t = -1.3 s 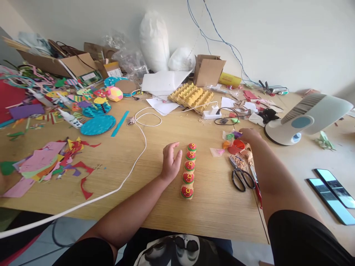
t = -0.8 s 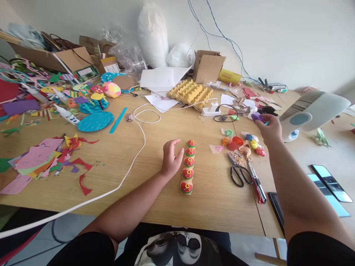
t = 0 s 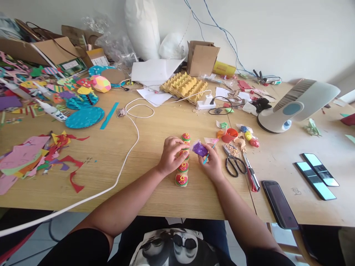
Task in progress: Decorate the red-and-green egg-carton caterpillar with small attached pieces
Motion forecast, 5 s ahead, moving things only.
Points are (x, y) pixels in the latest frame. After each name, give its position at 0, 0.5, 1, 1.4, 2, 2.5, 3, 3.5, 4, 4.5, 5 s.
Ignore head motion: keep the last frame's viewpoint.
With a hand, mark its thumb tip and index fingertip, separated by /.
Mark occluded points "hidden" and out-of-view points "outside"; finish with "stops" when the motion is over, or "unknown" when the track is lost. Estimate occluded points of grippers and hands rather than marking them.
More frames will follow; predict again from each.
purple clay packet: (200, 149) (196, 157) (197, 159) (196, 159) (196, 160) (195, 160) (197, 157) (194, 150) (199, 152) (198, 155) (197, 155)
blue sculpting tool: (206, 160) (199, 162) (201, 164) (200, 165) (200, 166) (199, 166) (203, 163) (203, 169) (204, 174) (206, 175) (211, 155)
left hand: (187, 151)/(189, 148) (191, 154)/(190, 155) (192, 156)/(193, 158) (191, 156)/(192, 158) (190, 156)/(193, 157) (191, 156)/(191, 158) (189, 154)/(190, 155) (194, 160)/(196, 159) (193, 161)/(195, 161) (190, 159)/(190, 161) (187, 156)/(187, 159)
right hand: (200, 155)/(200, 144) (192, 159)/(195, 147) (189, 161)/(194, 148) (188, 163)/(191, 148) (188, 163)/(190, 148) (188, 163)/(190, 148) (191, 161)/(198, 147) (190, 161)/(197, 163) (196, 161)/(198, 168) (198, 160)/(198, 165) (208, 149)/(210, 140)

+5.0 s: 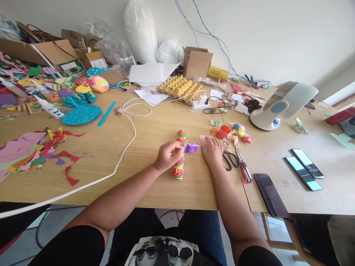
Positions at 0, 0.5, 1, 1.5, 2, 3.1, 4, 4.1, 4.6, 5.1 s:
purple clay packet: (192, 148) (191, 148) (191, 148) (191, 148) (191, 147) (194, 186) stops
blue sculpting tool: (206, 151) (216, 147) (217, 147) (217, 150) (213, 149) (211, 152) (200, 160) (201, 158) (208, 157) (205, 158)
small pink clay wrapper: (203, 138) (208, 139) (207, 137) (205, 137) (206, 141) (203, 140) (189, 151) stops
left hand: (183, 149)/(182, 152) (182, 148)/(182, 151) (182, 148)/(181, 151) (181, 148)/(181, 151) (181, 148)/(181, 151) (193, 162)/(195, 162) (189, 153)/(188, 150) (188, 151)/(187, 151) stops
right hand: (203, 145)/(205, 137) (214, 138)/(211, 138) (209, 139)/(209, 138) (208, 139)/(208, 142) (204, 140)/(204, 140) (202, 142)/(202, 143) (190, 153)/(189, 154) (190, 152)/(189, 153) (194, 150)/(193, 153) (193, 150)/(192, 151)

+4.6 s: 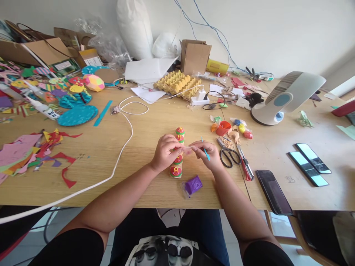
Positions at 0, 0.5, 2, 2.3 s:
blue sculpting tool: (207, 154) (204, 155) (205, 158) (276, 148)
small pink clay wrapper: (187, 150) (187, 150) (193, 143) (267, 124)
left hand: (185, 147)/(185, 148) (185, 147)/(184, 148) (183, 147)/(182, 133) (174, 136)/(173, 129)
right hand: (193, 148)/(191, 150) (191, 148)/(190, 149) (196, 146)/(195, 147) (268, 129)/(268, 123)

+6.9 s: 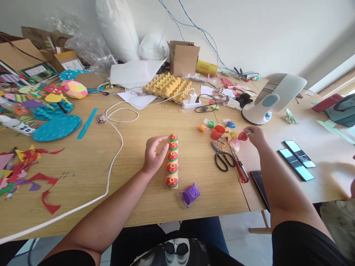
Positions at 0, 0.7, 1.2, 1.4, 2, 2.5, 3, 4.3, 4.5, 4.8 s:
blue sculpting tool: (250, 133) hidden hidden hidden (234, 115) (234, 125) hidden hidden (234, 127) (209, 158)
right hand: (246, 130)/(244, 130) (230, 122)/(232, 123) (224, 121)/(226, 119) (223, 122)/(225, 121) (231, 114)/(230, 116) (229, 121)/(229, 121) (226, 131)/(225, 129) (232, 127)/(227, 126) (233, 127)/(229, 127) (205, 152)/(205, 154)

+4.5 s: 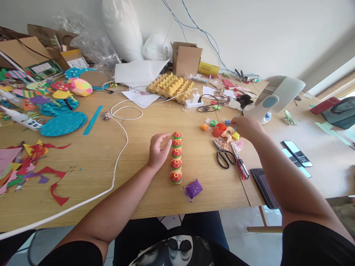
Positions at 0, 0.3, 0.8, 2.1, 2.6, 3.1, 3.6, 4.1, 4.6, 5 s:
blue sculpting tool: (236, 126) (211, 155) (225, 126) (224, 127) (230, 122) (225, 128) (219, 146) (213, 155) (218, 142) hidden
right hand: (235, 127)/(231, 127) (207, 150)/(207, 152) (225, 129)/(222, 127) (222, 129)/(219, 127) (222, 121)/(222, 120) (218, 127)/(220, 127) (214, 141)/(211, 141) (208, 152)/(206, 153) (215, 137)/(213, 137) (216, 131)/(216, 128)

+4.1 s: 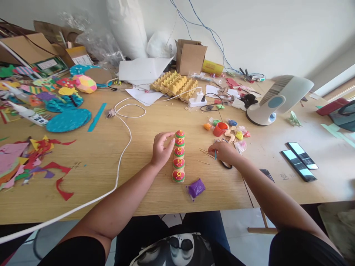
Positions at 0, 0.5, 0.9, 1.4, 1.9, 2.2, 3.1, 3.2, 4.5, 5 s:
purple clay packet: (196, 188) (196, 188) (196, 188) (196, 188) (196, 188) (196, 188) (196, 188) (196, 188) (194, 144) (191, 150)
blue sculpting tool: (216, 155) (222, 142) hidden hidden hidden hidden hidden hidden hidden hidden
left hand: (173, 139)/(174, 135) (173, 139)/(174, 135) (173, 139)/(174, 135) (173, 139)/(175, 135) (173, 139)/(174, 135) (173, 139)/(174, 135) (173, 139)/(174, 135) (173, 139)/(174, 135) (179, 144)/(180, 141) (182, 147)/(183, 148)
right hand: (211, 152)/(209, 153) (219, 136)/(217, 136) (220, 131)/(220, 128) (222, 130)/(221, 127) (226, 126)/(224, 125) (224, 118)/(222, 119) (205, 164)/(204, 164) (205, 163)/(204, 165) (186, 150)/(190, 137) (183, 156)/(185, 139)

